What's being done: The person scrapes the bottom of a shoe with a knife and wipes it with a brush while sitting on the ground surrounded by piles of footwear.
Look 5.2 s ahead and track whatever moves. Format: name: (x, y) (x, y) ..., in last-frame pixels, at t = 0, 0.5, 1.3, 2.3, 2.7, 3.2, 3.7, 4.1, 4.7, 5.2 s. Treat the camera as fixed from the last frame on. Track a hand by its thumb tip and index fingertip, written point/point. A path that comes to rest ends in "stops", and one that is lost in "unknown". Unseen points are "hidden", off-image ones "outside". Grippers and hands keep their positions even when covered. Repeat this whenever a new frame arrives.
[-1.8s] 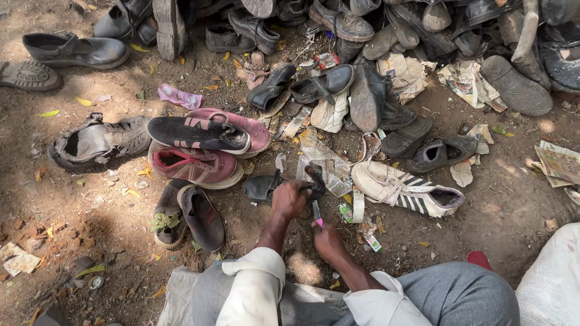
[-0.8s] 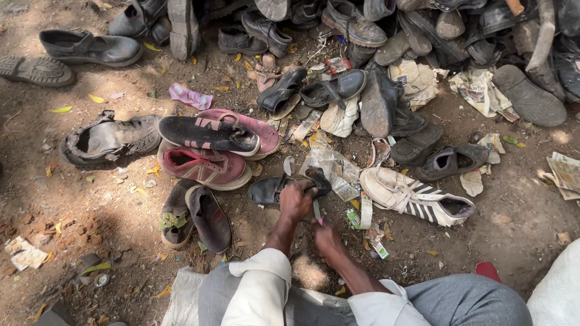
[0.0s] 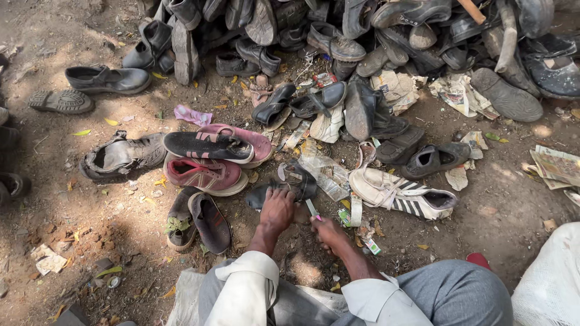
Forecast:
knife with pink handle: (314, 212) (317, 203) (319, 205) (317, 228) (317, 226) (314, 241) (317, 240) (312, 234) (313, 258) (320, 246)
worn black strap shoe: (283, 190) (294, 193) (296, 196) (296, 202) (295, 200) (291, 205) (295, 201) (295, 200) (296, 205) (292, 200)
left hand: (301, 203)/(293, 193) (306, 201)/(299, 202) (307, 201)/(301, 200) (304, 204)/(300, 205) (305, 205)/(301, 207) (302, 203)/(298, 207) (303, 201)/(298, 206) stops
right hand: (315, 218)/(314, 232) (317, 214)/(317, 220) (316, 212)/(318, 220) (315, 234)/(313, 237) (312, 233)/(314, 236) (312, 249)/(316, 254) (313, 251)/(318, 257) (313, 243)/(315, 247) (312, 266)/(317, 273) (324, 252)/(334, 265)

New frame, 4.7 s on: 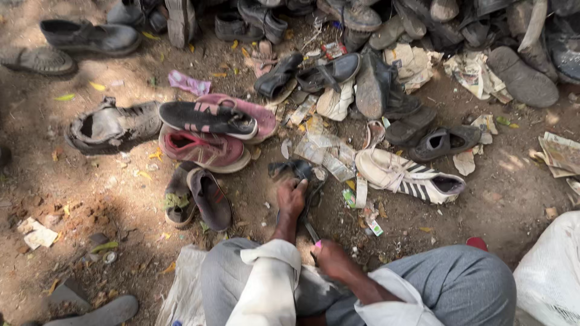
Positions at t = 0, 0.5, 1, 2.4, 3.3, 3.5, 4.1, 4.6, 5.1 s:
knife with pink handle: (314, 236) (322, 224) (318, 197) (316, 219) (311, 230) (308, 226) (311, 227) (314, 213) (312, 210)
worn black strap shoe: (299, 183) (295, 178) (293, 179) (295, 179) (293, 178) (294, 175) (306, 172) (290, 172) (287, 170)
left hand: (306, 178)/(302, 181) (302, 176)/(302, 180) (298, 174)/(298, 177) (300, 176)/(300, 180) (300, 171)/(299, 177) (299, 171)/(300, 177) (322, 199)/(306, 173) (311, 184)/(287, 178) (309, 178)/(289, 165)
right hand: (313, 244)/(318, 251) (327, 231)/(335, 244) (325, 208)/(328, 211) (320, 232)/(321, 242) (309, 236)/(314, 248) (306, 232)/(311, 246) (309, 233)/(317, 246) (312, 217)/(319, 224) (309, 211)/(313, 214)

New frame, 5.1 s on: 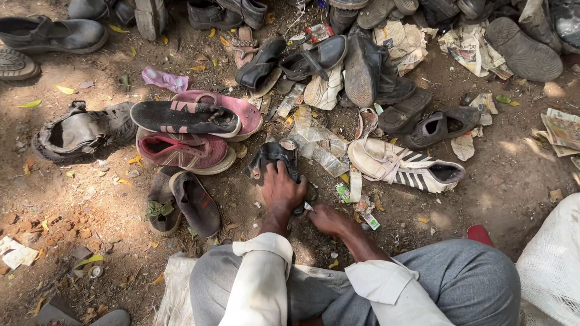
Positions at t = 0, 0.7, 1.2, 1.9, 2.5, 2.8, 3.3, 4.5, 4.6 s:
knife with pink handle: (308, 207) (302, 218) (307, 211) (311, 193) (313, 210) (309, 207) (309, 191) (303, 222) (298, 215)
worn black strap shoe: (279, 169) (275, 167) (276, 173) (272, 195) (269, 195) (271, 197) (285, 199) stops
left hand: (302, 176)/(281, 164) (302, 174)/(281, 164) (302, 169)/(273, 169) (307, 188)/(294, 168) (306, 178)/(292, 175) (307, 180)/(295, 176) (286, 191)/(273, 171) (300, 175)/(285, 161) (301, 175)/(286, 163)
right hand: (305, 209)/(310, 212) (300, 229)/(302, 241) (300, 210)/(302, 219) (313, 198)/(317, 205) (317, 223)/(323, 230) (310, 215)/(314, 223) (313, 199)/(316, 204) (306, 229)/(308, 230) (305, 225)/(309, 230)

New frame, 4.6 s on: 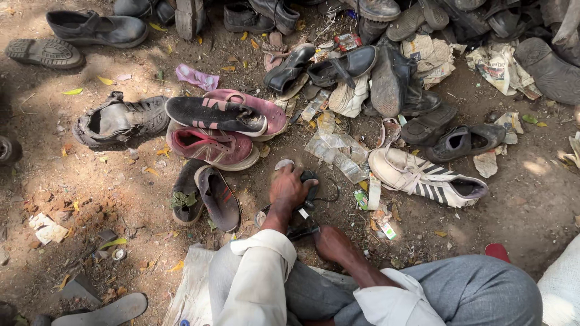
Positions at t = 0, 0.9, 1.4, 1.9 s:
knife with pink handle: (310, 222) (303, 231) (349, 219) (324, 211)
worn black strap shoe: (295, 204) (292, 203) (220, 192) outside
left hand: (316, 182)/(302, 169) (310, 178)/(297, 172) (197, 164)/(201, 166) (60, 293)/(21, 290)
right hand: (316, 232)/(319, 238) (306, 240)/(316, 246) (356, 235)/(364, 238) (335, 222)/(335, 224)

